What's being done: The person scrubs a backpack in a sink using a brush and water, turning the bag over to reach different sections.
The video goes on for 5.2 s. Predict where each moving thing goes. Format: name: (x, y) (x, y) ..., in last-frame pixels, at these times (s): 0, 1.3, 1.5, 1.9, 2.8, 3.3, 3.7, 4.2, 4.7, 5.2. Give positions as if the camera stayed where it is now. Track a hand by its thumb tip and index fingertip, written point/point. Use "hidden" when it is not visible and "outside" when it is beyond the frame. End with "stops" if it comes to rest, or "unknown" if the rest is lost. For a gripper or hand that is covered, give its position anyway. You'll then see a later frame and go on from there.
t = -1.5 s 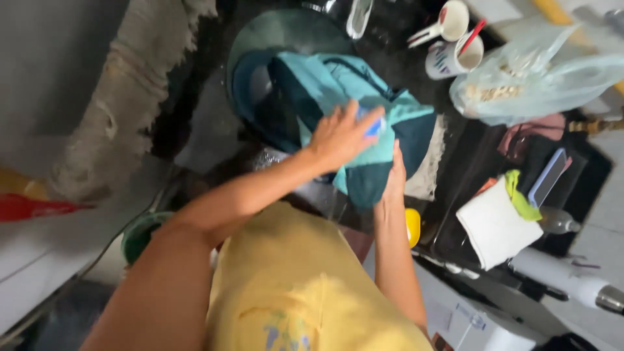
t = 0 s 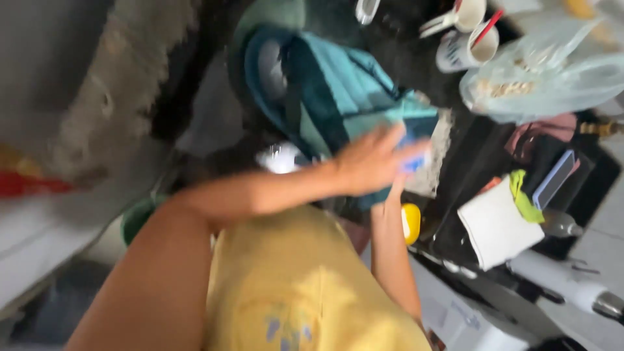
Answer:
teal two-tone backpack: (343, 105) (344, 103) (351, 102) (351, 104) (347, 122) (349, 115) (347, 119) (344, 120) (345, 129) (345, 122)
blue scrub brush: (408, 156) (382, 148) (371, 149) (372, 150) (345, 102) (310, 132) (333, 140) (320, 136) (347, 103) (374, 136)
left hand: (411, 170)/(434, 143) (376, 153)/(390, 136) (371, 145)/(391, 148) (379, 141)/(387, 146) (339, 121)/(364, 90) (299, 153)/(330, 125) (325, 162)/(354, 131) (320, 154)/(338, 121) (358, 128)/(358, 77) (381, 152)/(393, 122)
right hand: (405, 143)/(387, 124) (409, 148)/(390, 132) (410, 142)/(392, 126) (407, 140)/(393, 126) (405, 137)/(398, 142) (422, 138)/(427, 141) (366, 170)/(361, 162) (381, 178)/(382, 171) (372, 162)/(371, 164) (383, 168)/(384, 155)

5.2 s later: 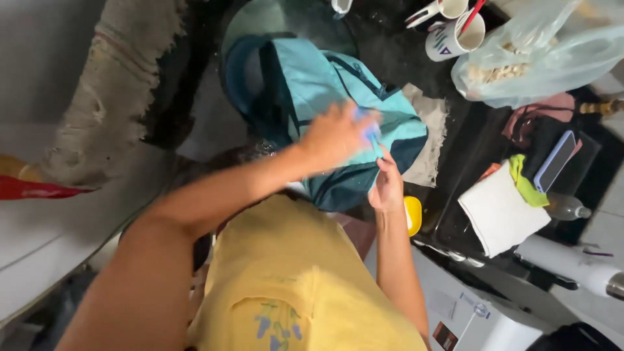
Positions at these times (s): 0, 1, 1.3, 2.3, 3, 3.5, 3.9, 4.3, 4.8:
teal two-tone backpack: (336, 117) (336, 117) (330, 112) (335, 113) (329, 118) (326, 111) (324, 105) (324, 107) (328, 116)
blue scrub brush: (364, 127) (327, 83) (358, 109) (360, 136) (321, 79) (363, 137) (372, 139) (353, 131) (326, 82)
left hand: (372, 143)/(380, 112) (337, 102)/(336, 62) (375, 147)/(387, 111) (364, 156)/(371, 115) (334, 96)/(324, 58) (371, 158)/(376, 116) (368, 156)/(379, 122) (359, 157)/(372, 118) (338, 103)/(336, 65)
right hand: (378, 160)/(377, 147) (371, 161)/(367, 146) (357, 157)/(363, 148) (367, 157)/(382, 160) (366, 149)/(371, 151) (370, 134)/(359, 130) (387, 139)/(370, 133) (385, 137)/(369, 130) (376, 148)/(364, 141)

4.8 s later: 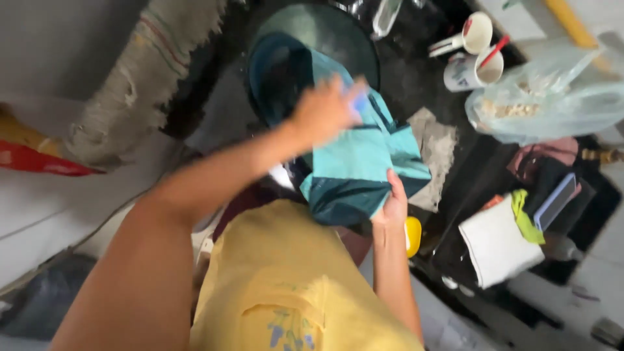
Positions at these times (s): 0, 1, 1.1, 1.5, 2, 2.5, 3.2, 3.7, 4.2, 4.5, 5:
teal two-tone backpack: (346, 132) (334, 131) (334, 127) (339, 131) (335, 129) (340, 129) (344, 128) (335, 125) (356, 132) (340, 126) (340, 123)
blue scrub brush: (353, 99) (359, 115) (362, 130) (322, 69) (361, 133) (334, 128) (291, 94) (344, 169) (317, 115) (329, 159) (351, 169)
left hand: (361, 121)/(366, 85) (350, 118)/(374, 98) (347, 139)/(377, 121) (305, 79)/(332, 51) (362, 133)/(376, 131) (328, 126)/(350, 118) (282, 114)/(290, 76) (335, 174)/(360, 161) (317, 133)/(319, 97) (335, 163)/(320, 135) (358, 175)/(348, 143)
right hand: (389, 171)/(378, 161) (364, 170)/(366, 138) (365, 175)/(367, 139) (374, 178)/(374, 146) (372, 177)/(379, 140) (374, 173)/(380, 140) (399, 165)/(394, 136) (378, 158)/(377, 152) (452, 160)/(417, 140) (387, 190)/(399, 188) (388, 164)/(390, 167)

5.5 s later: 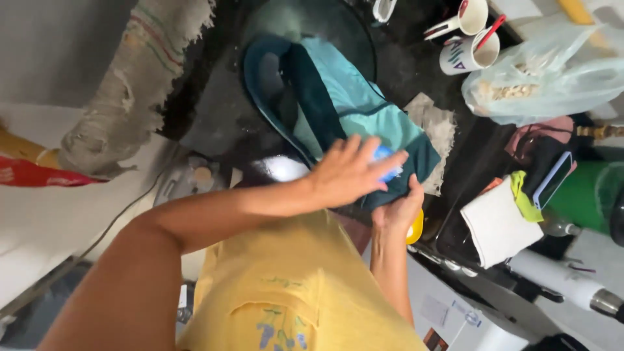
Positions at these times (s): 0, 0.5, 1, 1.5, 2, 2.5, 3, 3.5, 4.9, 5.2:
teal two-tone backpack: (349, 119) (345, 122) (352, 115) (352, 115) (352, 115) (336, 102) (343, 100) (344, 112) (343, 117) (345, 118)
blue scrub brush: (386, 164) (381, 146) (337, 69) (350, 51) (328, 37) (398, 92) (420, 136) (347, 79) (388, 154) (377, 99)
left hand: (385, 188)/(410, 154) (385, 163)/(394, 128) (333, 34)/(341, 40) (338, 27)/(367, 40) (337, 4)/(330, 3) (414, 99)/(415, 71) (420, 154)/(431, 119) (356, 86)/(354, 54) (369, 154)/(407, 144) (375, 114)/(385, 80)
right hand: (411, 169)/(401, 162) (406, 172)/(397, 164) (472, 68)/(501, 58) outside outside (413, 116)/(409, 125) (424, 123)/(405, 131) (380, 144)/(387, 145) (397, 162)/(392, 155) (410, 148)/(395, 149)

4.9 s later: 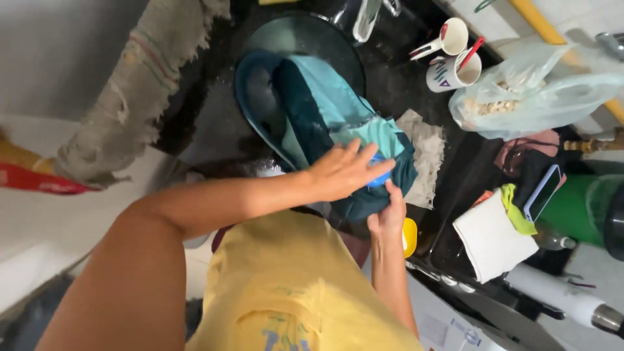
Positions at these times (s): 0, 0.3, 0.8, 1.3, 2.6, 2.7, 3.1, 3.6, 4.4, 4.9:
teal two-tone backpack: (333, 135) (335, 135) (333, 133) (335, 136) (336, 135) (334, 133) (335, 135) (337, 125) (334, 136) (321, 134)
blue scrub brush: (376, 169) (364, 117) (384, 150) (362, 119) (364, 112) (385, 152) (354, 105) (349, 163) (316, 118) (383, 134)
left hand: (358, 169)/(393, 159) (363, 131)/(372, 100) (389, 168)/(393, 130) (367, 136)/(365, 100) (373, 126)/(372, 87) (388, 172)/(402, 134) (360, 118)/(359, 84) (343, 170)/(360, 147) (314, 134)/(311, 101) (395, 151)/(389, 108)
right hand: (386, 177)/(381, 170) (397, 164)/(384, 164) (399, 164)/(395, 154) (395, 174)/(393, 158) (405, 168)/(402, 154) (404, 164)/(399, 151) (408, 167)/(402, 158) (382, 168)/(390, 167) (405, 156)/(445, 138) (365, 128)/(366, 136)

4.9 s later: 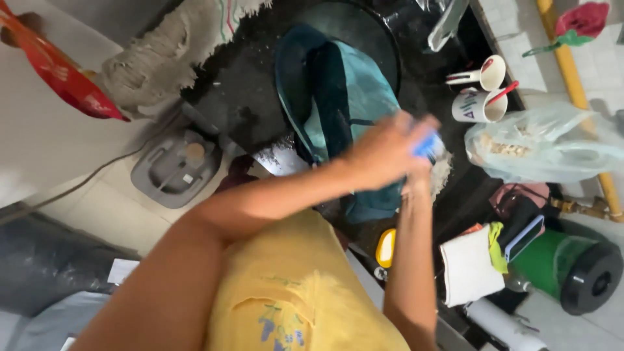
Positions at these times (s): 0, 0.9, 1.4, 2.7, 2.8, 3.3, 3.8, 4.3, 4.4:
teal two-tone backpack: (351, 127) (360, 126) (354, 129) (366, 124) (367, 123) (358, 114) (366, 118) (364, 109) (365, 118)
blue scrub brush: (423, 143) (366, 132) (415, 133) (401, 180) (395, 158) (429, 174) (409, 123) (420, 145) (419, 158)
left hand: (429, 163)/(438, 120) (366, 148)/(381, 120) (413, 150)/(432, 115) (393, 205)/(420, 177) (392, 185)/(418, 155) (425, 202)/(454, 177) (406, 147)/(427, 121) (420, 168)/(438, 134) (414, 181)/(431, 150)
right hand: (397, 133)/(390, 141) (415, 145)/(400, 140) (402, 149)/(397, 148) (436, 141)/(413, 131) (437, 145)/(415, 134) (421, 164)/(404, 146) (422, 157)/(407, 140) (425, 160)/(417, 145) (427, 154)/(422, 138)

